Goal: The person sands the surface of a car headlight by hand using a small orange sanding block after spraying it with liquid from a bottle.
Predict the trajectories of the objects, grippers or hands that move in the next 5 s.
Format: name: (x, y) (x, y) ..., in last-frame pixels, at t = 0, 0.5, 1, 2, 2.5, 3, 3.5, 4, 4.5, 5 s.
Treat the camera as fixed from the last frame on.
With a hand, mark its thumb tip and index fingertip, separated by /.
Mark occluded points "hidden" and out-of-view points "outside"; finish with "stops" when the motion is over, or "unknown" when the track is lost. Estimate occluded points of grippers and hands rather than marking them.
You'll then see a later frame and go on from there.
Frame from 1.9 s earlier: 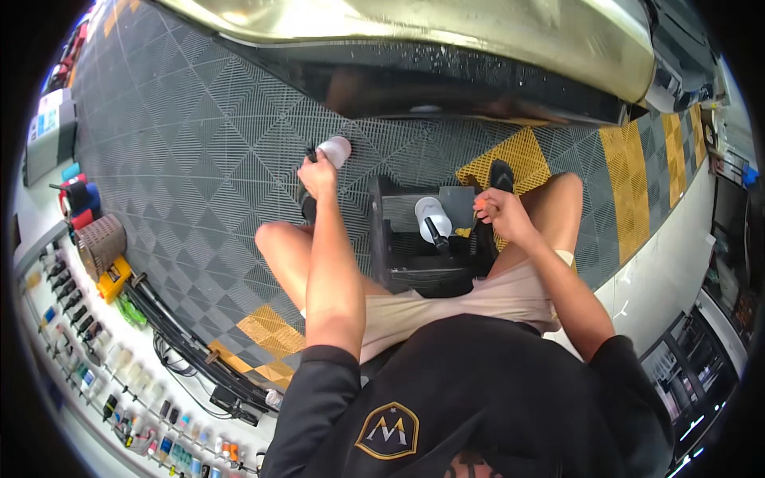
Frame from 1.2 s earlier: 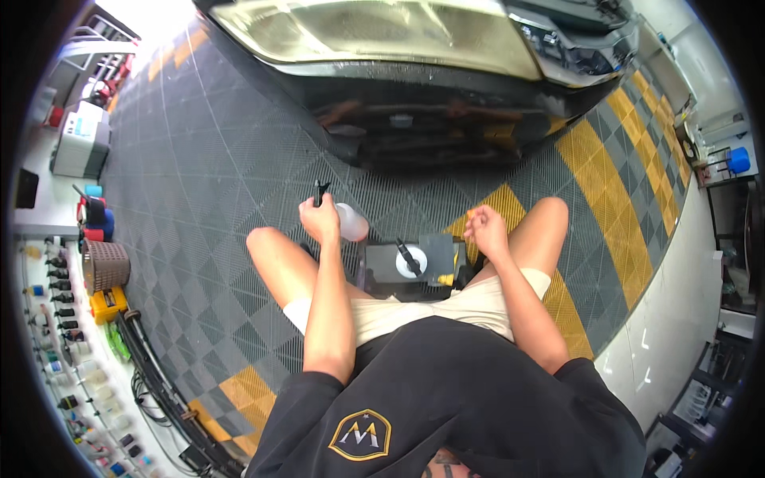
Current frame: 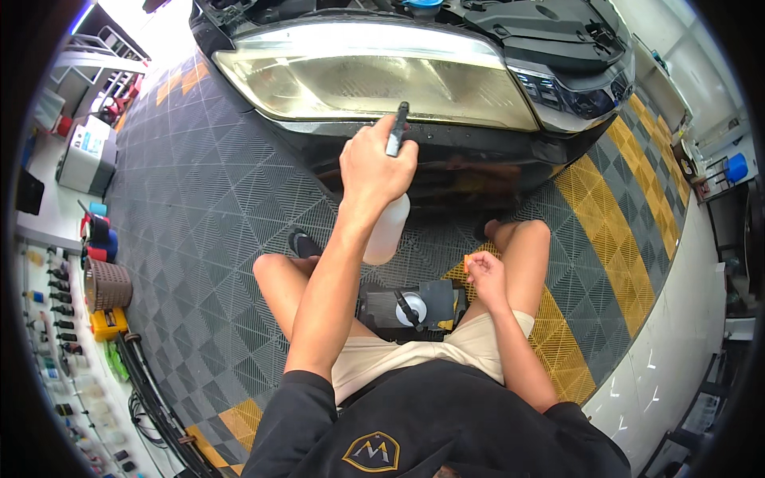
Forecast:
translucent spray bottle with black trigger: (387, 215) (345, 255) (337, 263) (339, 269) (338, 269) (340, 269) (336, 270) (336, 268) (347, 242) (354, 254)
small orange sanding block: (467, 261) (458, 116) (442, 98) (425, 106) (398, 89) (370, 73) (403, 75) (383, 66) (409, 93) (432, 125)
left hand: (408, 142)/(400, 135) (338, 228)/(339, 201) (327, 236)/(331, 211) (333, 234)/(336, 214) (333, 237)/(337, 217) (336, 234)/(338, 214) (332, 235)/(335, 215) (332, 231)/(330, 214) (341, 246)/(335, 244) (349, 249)/(341, 247)
right hand: (468, 260)/(466, 261) (457, 117)/(458, 124) (444, 94)/(448, 106) (425, 99)/(423, 109) (397, 89)/(401, 101) (377, 79)/(381, 70) (415, 77)/(410, 70) (399, 77)/(398, 69) (421, 98)/(424, 93) (441, 131)/(445, 127)

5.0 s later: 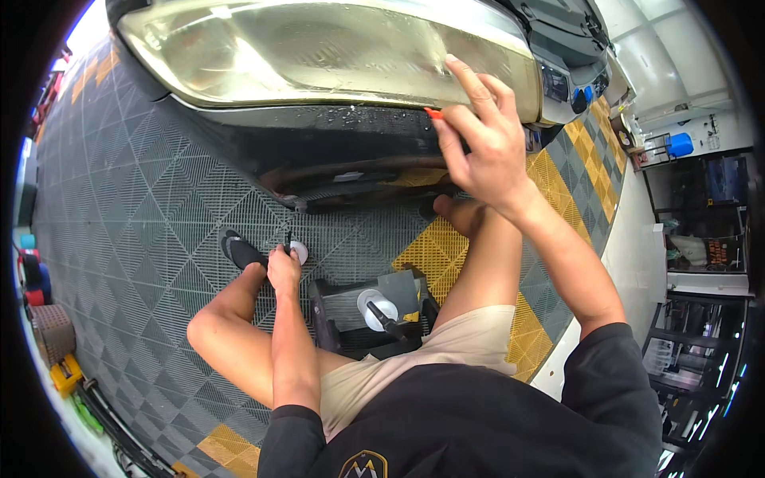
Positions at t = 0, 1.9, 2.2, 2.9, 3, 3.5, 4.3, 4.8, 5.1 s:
small orange sanding block: (433, 114) (465, 61) (459, 63) (459, 62) (457, 64) (455, 67) (441, 74) (436, 75) (471, 64)
right hand: (444, 123)/(452, 118) (464, 70)/(470, 74) (461, 72)/(468, 79) (462, 69)/(469, 77) (459, 72)/(467, 78) (458, 74)/(465, 77) (455, 79)/(462, 86) (452, 77)/(458, 84) (464, 71)/(468, 88)

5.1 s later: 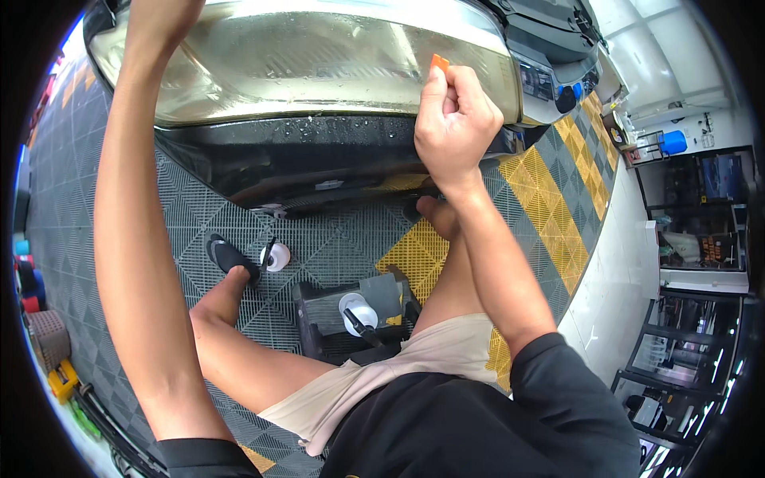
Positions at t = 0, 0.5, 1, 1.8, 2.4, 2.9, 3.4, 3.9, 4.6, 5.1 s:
small orange sanding block: (440, 63) (422, 55) (390, 54) (434, 74) (398, 53) (426, 64) (391, 55) (436, 67) (429, 61) (418, 66)
right hand: (432, 72)/(436, 89) (420, 65)/(419, 78) (394, 68)/(396, 83) (410, 70)/(404, 88) (407, 63)/(405, 81) (412, 71)/(411, 85) (394, 63)/(393, 79) (417, 68)/(413, 86) (410, 69)/(412, 78) (414, 72)/(412, 89)

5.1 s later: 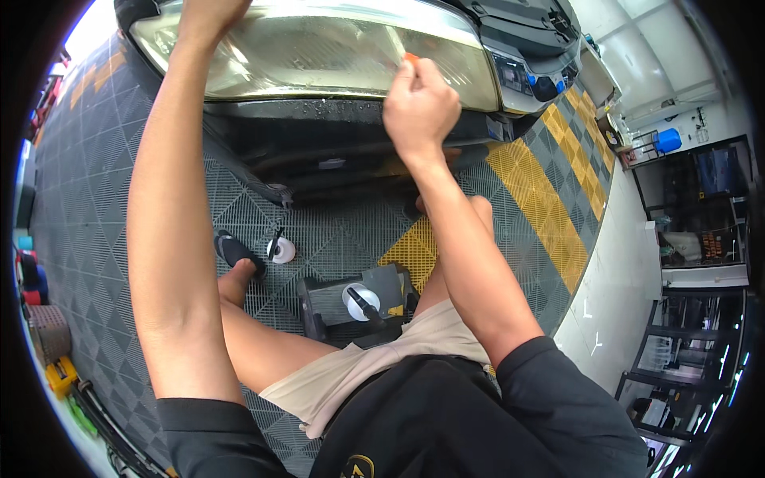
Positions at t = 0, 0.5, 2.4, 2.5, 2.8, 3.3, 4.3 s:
small orange sanding block: (411, 59) (413, 56) (409, 47) (386, 59) (397, 60) (416, 64) (422, 72)
right hand: (407, 63)/(407, 78) (406, 59)/(407, 73) (395, 60)/(402, 73) (388, 65)/(394, 77) (399, 66)/(407, 82) (413, 68)/(414, 85) (417, 72)/(416, 89)

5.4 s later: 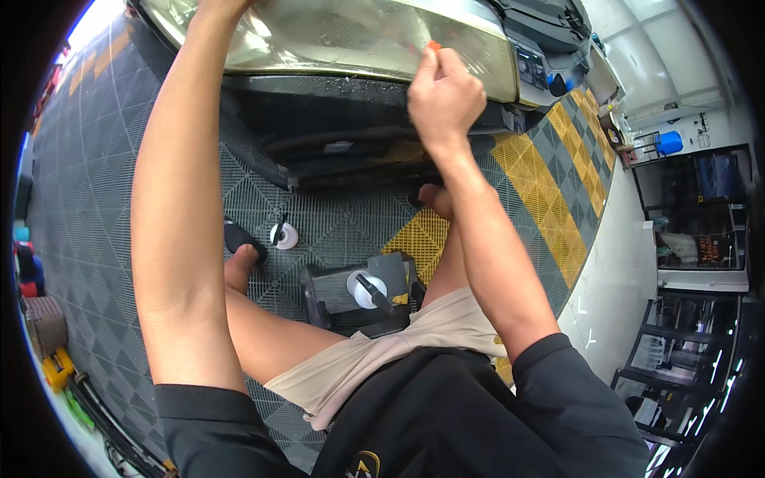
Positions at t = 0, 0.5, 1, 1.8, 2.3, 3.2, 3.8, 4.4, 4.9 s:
small orange sanding block: (434, 47) (449, 37) (436, 32) (464, 46) (348, 42) (395, 180) (388, 179) (388, 179) (386, 208)
left hand: outside outside outside outside outside (408, 41)/outside (399, 40)/outside (386, 35)/outside (356, 66)/(344, 40)
right hand: (428, 49)/(426, 66) (439, 39)/(445, 52) (428, 35)/(434, 53) (452, 44)/(448, 58) (351, 55)/(356, 62) (393, 182)/(398, 195) (387, 184)/(391, 196) (391, 180)/(385, 195) (388, 209)/(384, 222)

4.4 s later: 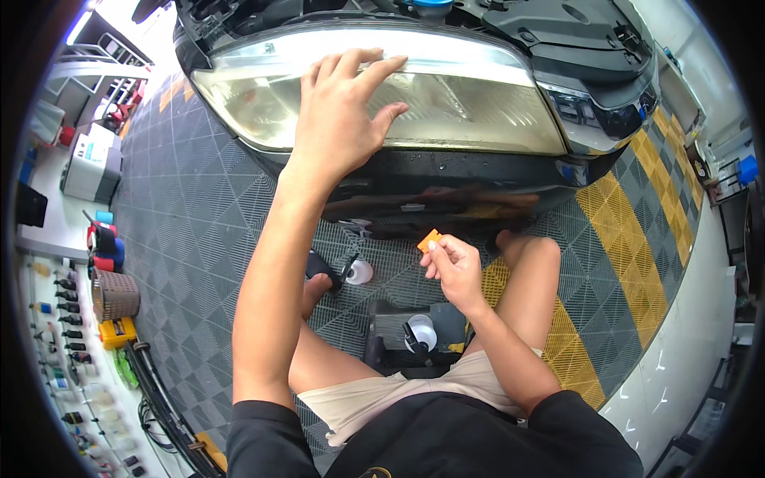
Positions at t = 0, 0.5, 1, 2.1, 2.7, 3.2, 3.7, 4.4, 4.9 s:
small orange sanding block: (429, 241) (436, 265) (454, 150) (385, 117) (357, 118) (412, 113) (376, 113) (413, 233) (430, 289)
left hand: (398, 106)/(402, 60) (378, 140)/(359, 118) (371, 157)/(358, 124) (352, 262)/(341, 241) (347, 260)/(334, 238) (347, 261)/(334, 239) (345, 260)/(327, 237) (365, 263)/(357, 240) (372, 119)/(361, 111)
right hand: (431, 243)/(425, 257) (437, 266)/(433, 278) (455, 146)/(449, 163) (384, 120)/(391, 134) (355, 124)/(367, 133) (406, 119)/(410, 130) (373, 122)/(380, 126) (412, 241)/(424, 251) (429, 291)/(435, 298)

